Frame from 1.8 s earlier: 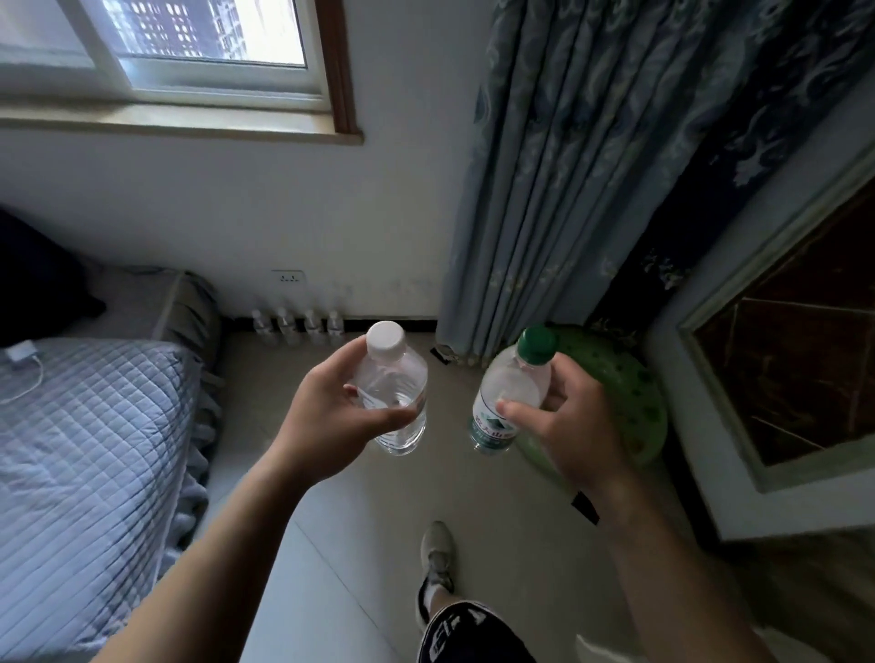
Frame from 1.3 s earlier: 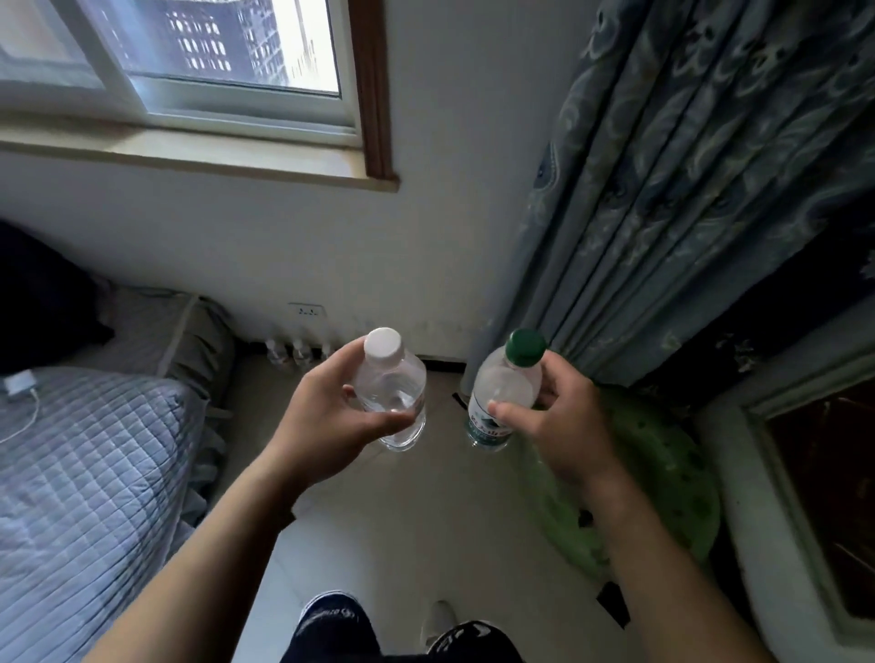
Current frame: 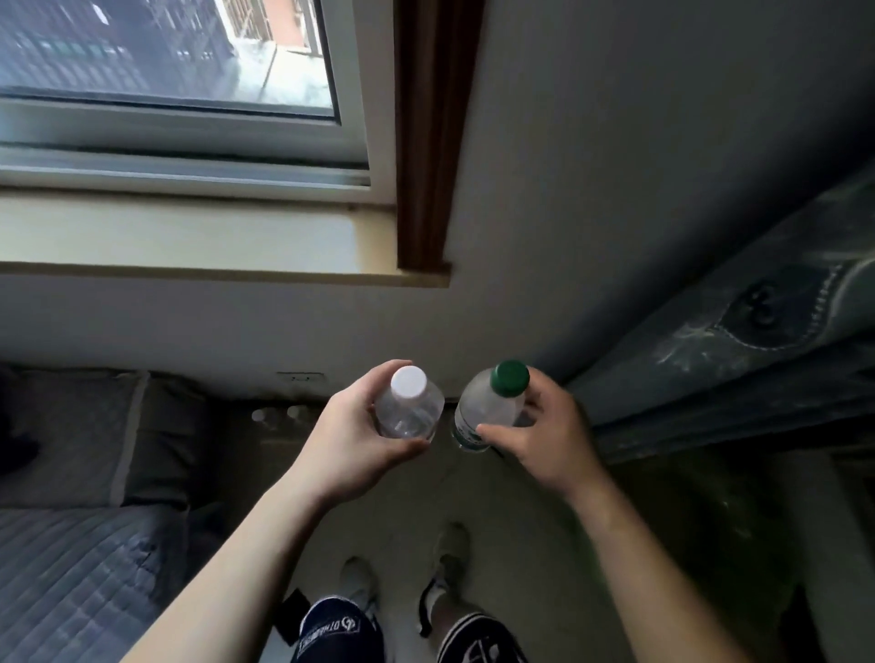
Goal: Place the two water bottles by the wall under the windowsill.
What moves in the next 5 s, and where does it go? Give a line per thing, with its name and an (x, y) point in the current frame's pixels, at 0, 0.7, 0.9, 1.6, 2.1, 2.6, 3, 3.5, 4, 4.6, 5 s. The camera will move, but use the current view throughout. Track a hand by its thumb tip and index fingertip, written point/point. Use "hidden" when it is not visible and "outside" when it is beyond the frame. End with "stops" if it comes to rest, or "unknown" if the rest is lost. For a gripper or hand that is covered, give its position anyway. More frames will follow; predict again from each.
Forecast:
clear bottle with white cap and red label: (409, 407) (413, 409) (419, 416) (407, 416) (404, 419) (405, 422) stops
clear bottle with green cap: (489, 406) (464, 405) (459, 409) (440, 418) (438, 420) (439, 421) (437, 427) (437, 427) (437, 427) (437, 427) hidden
left hand: (423, 446)/(415, 366) (425, 420)/(414, 378) (425, 428)/(416, 391) (415, 430)/(410, 406) (412, 432)/(408, 412) (414, 435)/(405, 409) (418, 429)/(409, 403) (410, 417)/(406, 398) (352, 427)/(348, 399) (262, 417)/(270, 392) (253, 416)/(260, 395)
right hand: (474, 432)/(487, 378) (451, 413)/(458, 385) (444, 421)/(452, 395) (429, 430)/(436, 408) (427, 431)/(434, 413) (427, 433)/(435, 413) (426, 427)/(438, 402) (428, 409)/(430, 387) (375, 419)/(374, 393) (284, 418)/(287, 392) (263, 424)/(269, 407)

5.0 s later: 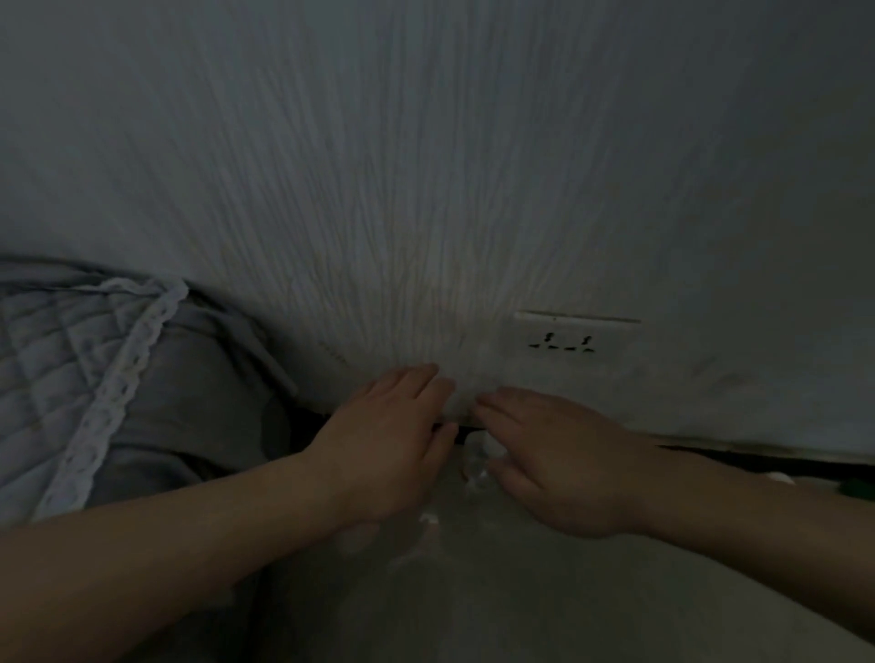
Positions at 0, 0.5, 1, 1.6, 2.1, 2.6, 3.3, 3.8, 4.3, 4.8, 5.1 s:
clear bottle with white cap and red label: (422, 462) (422, 462) (422, 462) (420, 455) (424, 459) (423, 459) (418, 450) (427, 454) (434, 454) (427, 450) (421, 444)
clear bottle with white cap and red label: (480, 459) (480, 459) (480, 459) (489, 457) (483, 450) (481, 449) (482, 449) (478, 452) (478, 452) (476, 450) (467, 445)
left hand: (458, 426)/(451, 379) (450, 430)/(428, 409) (441, 457)/(424, 427) (427, 451)/(421, 430) (418, 444)/(432, 433) (438, 461)/(432, 421) (425, 430)/(421, 417) (413, 443)/(431, 431) (454, 450)/(439, 418) (430, 434)/(429, 415) (422, 427)/(424, 408)
right hand: (485, 455)/(475, 411) (481, 439)/(468, 402) (491, 459)/(480, 431) (492, 452)/(493, 437) (472, 447)/(490, 428) (477, 456)/(482, 423) (482, 436)/(470, 421) (483, 443)/(469, 420) (483, 444)/(475, 423) (477, 435)/(470, 416) (468, 426)/(464, 408)

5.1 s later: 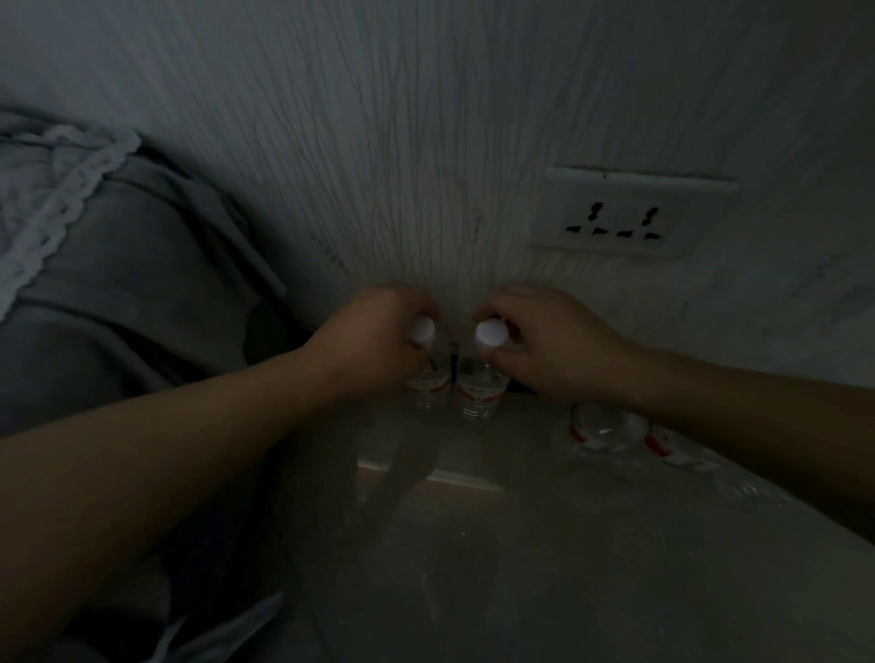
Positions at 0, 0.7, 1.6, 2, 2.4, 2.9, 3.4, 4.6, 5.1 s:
clear bottle with white cap and red label: (429, 368) (419, 366) (422, 362) (417, 346) (413, 330) stops
clear bottle with white cap and red label: (483, 369) (466, 368) (467, 367) (495, 345) stops
clear bottle with white cap and red label: (606, 428) (606, 428) (606, 428) (606, 428) (606, 428) (617, 422) (600, 420) (559, 420) (558, 422)
clear bottle with white cap and red label: (681, 448) (681, 448) (681, 448) (681, 448) (681, 448) (683, 433) (677, 428) (620, 407) (622, 403)
left hand: (429, 343)/(434, 323) (414, 338)/(426, 325) (431, 358)/(433, 300) (514, 380)/(523, 292) (643, 405)/(658, 315) (666, 435)/(671, 379) (628, 414)/(641, 380) (569, 416)/(600, 384) (600, 403)/(571, 375)
right hand: (484, 346)/(482, 326) (468, 350)/(469, 331) (468, 359)/(470, 319) (544, 378)/(535, 294) (673, 421)/(655, 320) (743, 444)/(717, 394) (713, 414)/(702, 388) (652, 401)/(634, 363) (646, 390)/(650, 366)

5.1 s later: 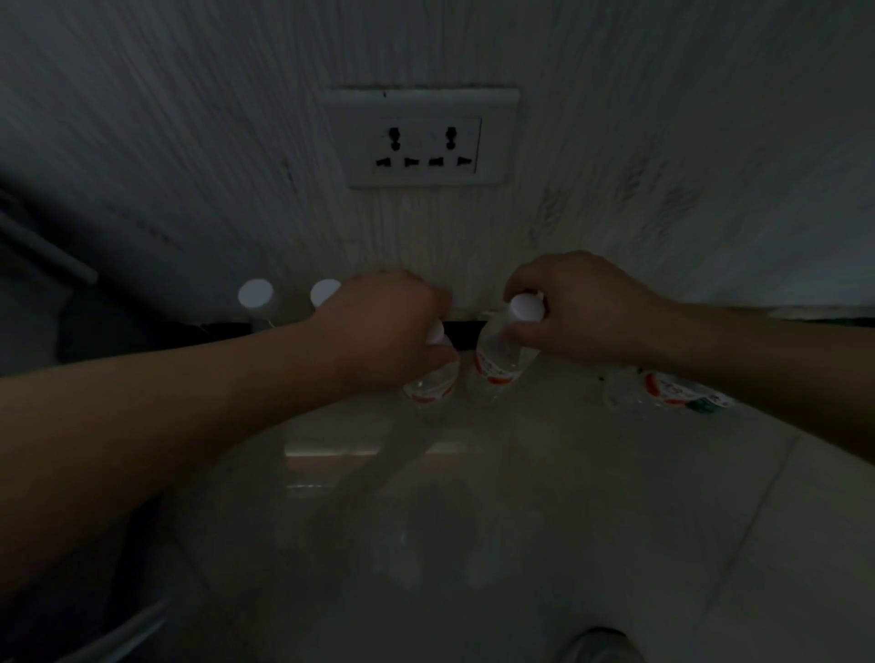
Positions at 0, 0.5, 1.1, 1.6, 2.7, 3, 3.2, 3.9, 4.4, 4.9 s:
clear bottle with white cap and red label: (431, 370) (421, 350) (419, 356) (420, 354) (408, 339) (406, 341) (405, 339) (421, 351) stops
clear bottle with white cap and red label: (507, 343) (497, 341) (482, 337) (478, 339) (461, 329) (455, 330) (455, 331) (455, 332) (466, 349) (466, 349)
left hand: (460, 343)/(433, 321) (426, 334)/(434, 305) (404, 340)/(441, 326) (453, 334)/(423, 305) (403, 316)/(425, 286) (395, 321)/(425, 292) (396, 317)/(427, 292) (419, 262)/(404, 280) (454, 232)/(439, 261) (580, 314)/(588, 249)
right hand: (503, 323)/(509, 300) (493, 322)/(489, 296) (482, 310)/(470, 290) (480, 315)/(462, 290) (460, 301)/(443, 275) (455, 304)/(438, 282) (456, 307)/(438, 288) (453, 317)/(437, 277) (487, 317)/(471, 262) (613, 323)/(601, 255)

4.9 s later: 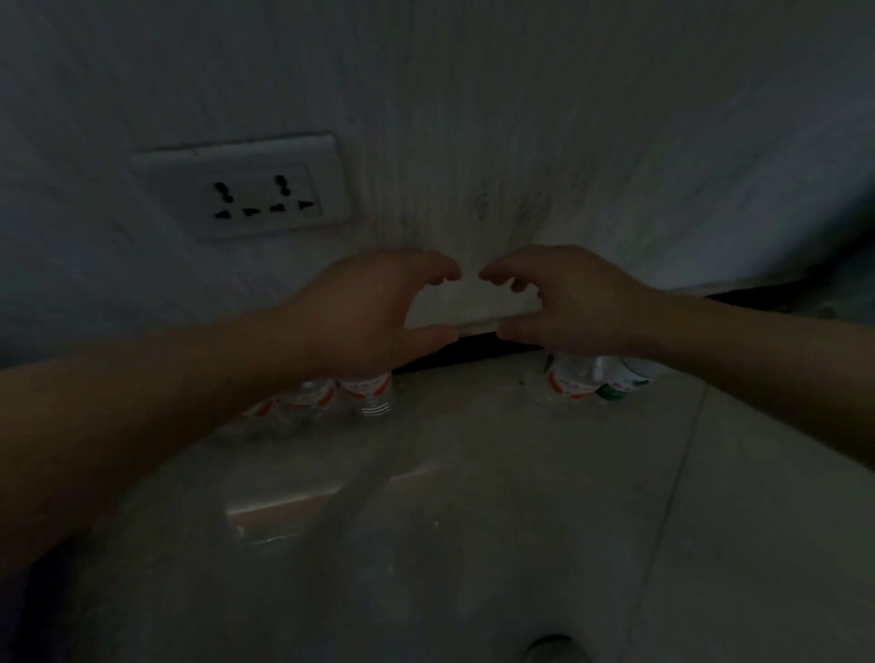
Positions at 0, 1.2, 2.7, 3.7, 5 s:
clear bottle with white cap and red label: (574, 376) (559, 370) (453, 356) (422, 359) (423, 362)
clear bottle with green cap: (623, 377) (644, 353) (538, 350) (469, 344) (474, 346)
left hand: (455, 333)/(458, 268) (631, 359)/(642, 317) (467, 341)/(482, 308) (421, 338)/(427, 315) (425, 333)/(429, 311)
right hand: (496, 334)/(478, 271) (686, 344)/(674, 289) (548, 328)/(543, 293) (464, 328)/(458, 289) (471, 337)/(460, 289)

